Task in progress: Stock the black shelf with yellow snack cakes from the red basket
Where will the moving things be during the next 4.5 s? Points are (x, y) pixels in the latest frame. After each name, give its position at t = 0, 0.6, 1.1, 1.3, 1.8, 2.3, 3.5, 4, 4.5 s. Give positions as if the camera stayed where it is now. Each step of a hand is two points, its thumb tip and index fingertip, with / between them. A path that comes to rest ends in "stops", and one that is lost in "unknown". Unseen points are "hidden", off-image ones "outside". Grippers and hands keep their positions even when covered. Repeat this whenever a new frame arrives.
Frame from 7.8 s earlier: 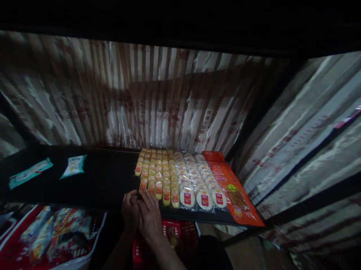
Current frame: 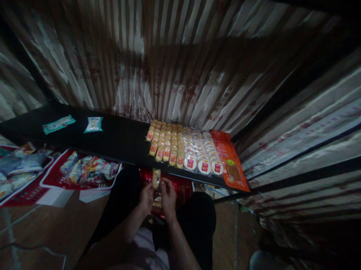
yellow wrapped snack cake: (156, 179) (148, 166) (145, 159) (145, 156) (143, 150) (146, 143) stops
left hand: (154, 181)/(158, 184) (147, 171)/(146, 171) (145, 162)/(141, 161) (145, 159)/(141, 157) (144, 154)/(141, 152) (147, 146)/(144, 144) (148, 143)/(146, 140) (147, 143)/(147, 141) (146, 145)/(144, 142)
right hand: (162, 182)/(161, 180) (150, 172)/(149, 170) (148, 163)/(147, 162) (149, 161)/(146, 157) (149, 156)/(146, 152) (156, 154)/(154, 146) (155, 153)/(153, 148) (155, 154)/(152, 147) (159, 158)/(156, 150)

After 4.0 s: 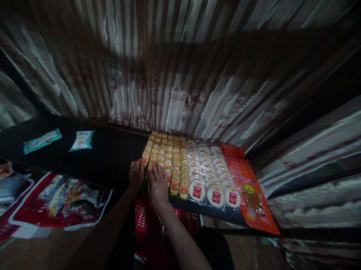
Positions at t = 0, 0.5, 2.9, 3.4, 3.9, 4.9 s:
left hand: (142, 163)/(143, 160) (141, 165)/(139, 161) (155, 227)/(157, 226) (156, 225)/(156, 224) (156, 230)/(155, 226) (157, 230)/(158, 228)
right hand: (151, 179)/(148, 170) (156, 187)/(152, 176) unknown

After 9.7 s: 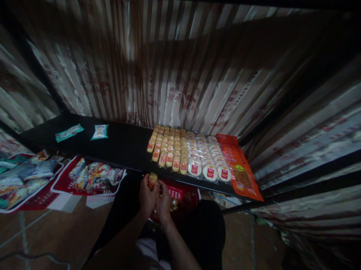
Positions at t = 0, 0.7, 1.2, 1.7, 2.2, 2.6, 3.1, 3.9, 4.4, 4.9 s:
yellow wrapped snack cake: (152, 180) (145, 161) (147, 151) (149, 149) stops
left hand: (155, 183)/(149, 175) (147, 164)/(142, 157) (148, 154)/(144, 149) (150, 152)/(148, 146) (150, 153)/(150, 150) (150, 153)/(150, 153) (149, 153)/(150, 153) (151, 151)/(149, 146) stops
right hand: (157, 190)/(158, 182) (152, 171)/(150, 164) (154, 163)/(154, 154) stops

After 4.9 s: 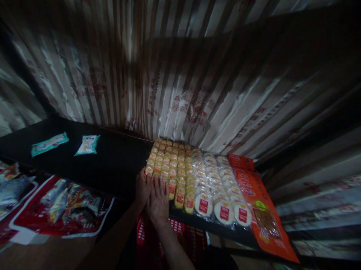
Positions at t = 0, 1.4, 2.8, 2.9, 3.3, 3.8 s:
left hand: (148, 174)/(147, 168) (145, 181)/(146, 172) (144, 183)/(144, 173) (144, 183)/(144, 174) (144, 183)/(143, 173) (143, 187)/(141, 175)
right hand: (150, 193)/(151, 178) (154, 195)/(150, 182) (151, 200)/(148, 187) (151, 199)/(148, 186) (153, 204)/(153, 189) (153, 210)/(151, 194)

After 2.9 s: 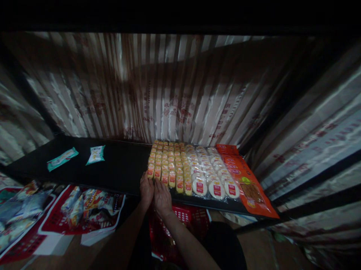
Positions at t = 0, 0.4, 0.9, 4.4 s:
left hand: (149, 178)/(148, 171) (149, 178)/(147, 171) (149, 181)/(146, 172) (171, 217)/(169, 216)
right hand: (157, 190)/(153, 181) (159, 193)/(157, 181) (159, 197)/(156, 185) (165, 223)/(164, 218)

